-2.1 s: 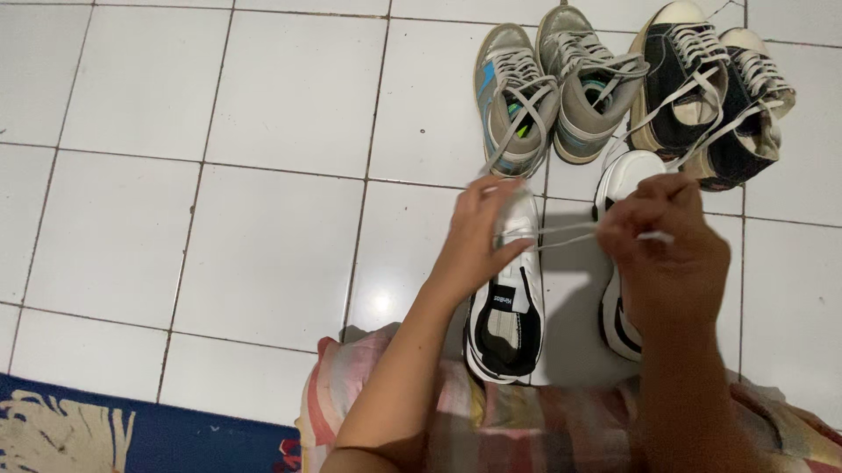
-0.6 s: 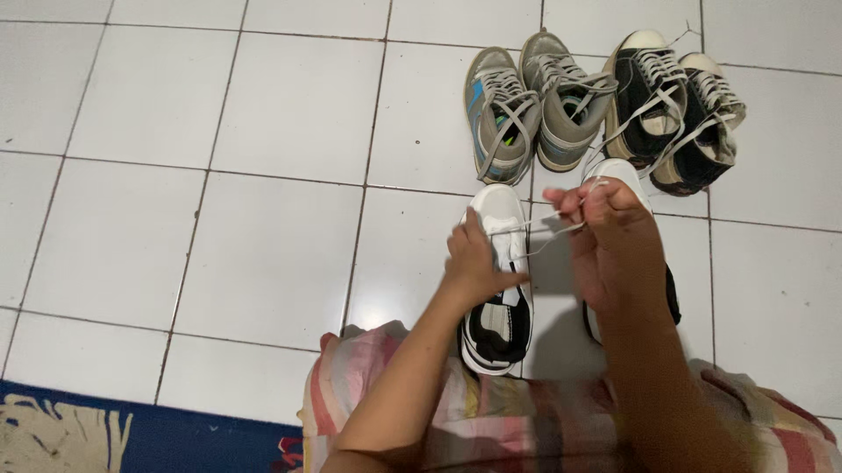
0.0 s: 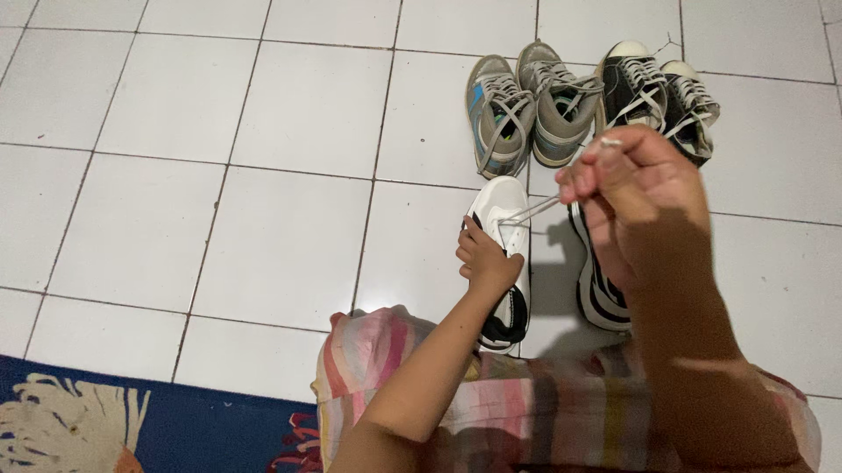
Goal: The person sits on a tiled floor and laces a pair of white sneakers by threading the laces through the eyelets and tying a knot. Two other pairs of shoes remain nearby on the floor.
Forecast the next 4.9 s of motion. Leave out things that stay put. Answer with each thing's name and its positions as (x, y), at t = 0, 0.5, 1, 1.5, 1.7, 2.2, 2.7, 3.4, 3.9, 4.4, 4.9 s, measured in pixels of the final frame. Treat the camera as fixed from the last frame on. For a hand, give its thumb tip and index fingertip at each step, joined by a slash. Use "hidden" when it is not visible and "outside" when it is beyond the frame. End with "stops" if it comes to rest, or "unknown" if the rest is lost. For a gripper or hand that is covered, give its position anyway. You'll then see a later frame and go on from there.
white shoelace: (537, 209) (549, 230) (508, 224) (513, 221) (512, 221) (513, 222) (517, 221) (517, 224) (515, 221) (516, 229) (514, 222)
left hand: (519, 261)/(463, 221) (498, 233)/(506, 231) (490, 227)/(490, 224) (508, 230)/(505, 216) (510, 225)/(509, 215) (509, 245)/(510, 239) (517, 242)/(514, 243) (509, 227)/(507, 222) (510, 219)/(509, 213) (512, 218)/(516, 211) (511, 233)/(519, 216)
right hand: (605, 147)/(596, 166) (622, 176)/(603, 185) (521, 226)/(525, 222) (522, 222)/(523, 220) (520, 223)/(524, 221) (521, 220)/(516, 219) (516, 238)/(524, 222) (520, 223)/(521, 221) (520, 220)/(518, 216) (515, 231)/(527, 226) (515, 261)/(533, 233)

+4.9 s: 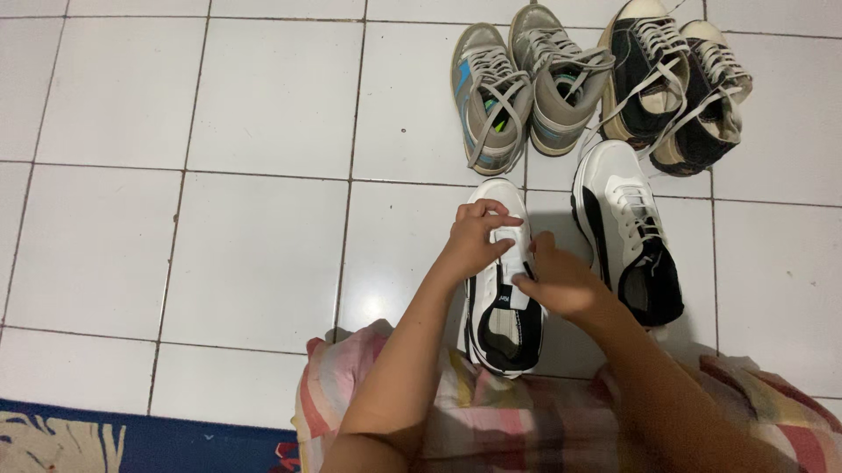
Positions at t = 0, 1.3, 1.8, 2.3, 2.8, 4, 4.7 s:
white shoelace: (513, 233) (490, 220) (522, 193) (527, 210) (501, 184) (494, 195) (494, 195)
left hand: (511, 244)/(519, 225) (491, 215)/(498, 210) (464, 206)/(471, 195) (484, 234)/(490, 228) (479, 226)/(480, 222) (489, 231)/(474, 242) (489, 235)/(484, 218)
right hand: (515, 279)/(535, 246) (529, 252)/(507, 219) (575, 191)/(569, 183) (566, 194)/(557, 180) (535, 203)/(538, 173) (503, 243)/(516, 212) (501, 240)/(513, 218)

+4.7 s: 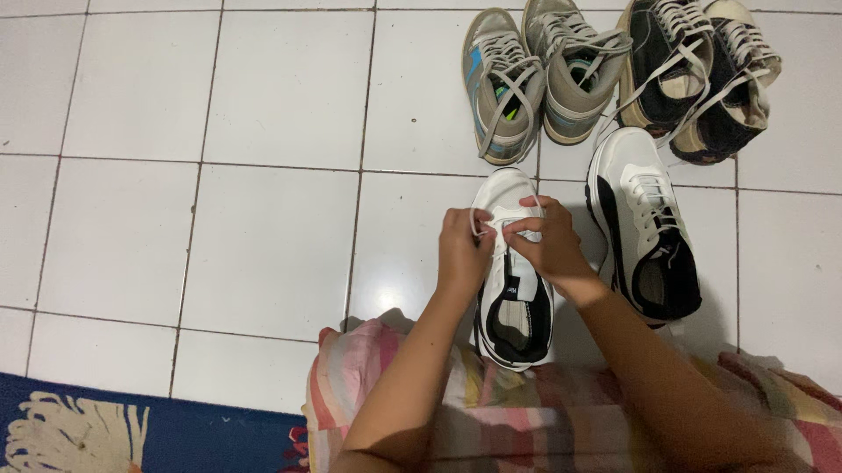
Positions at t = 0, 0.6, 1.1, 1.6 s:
white shoelace: (497, 192) (496, 195) (509, 227) (576, 224)
left hand: (492, 233)/(487, 216) (498, 238)/(488, 238) (507, 245)/(489, 226) (494, 239)/(500, 226)
right hand: (506, 238)/(518, 215) (506, 245)/(520, 209) (528, 226)/(533, 221) (701, 192)/(686, 195)

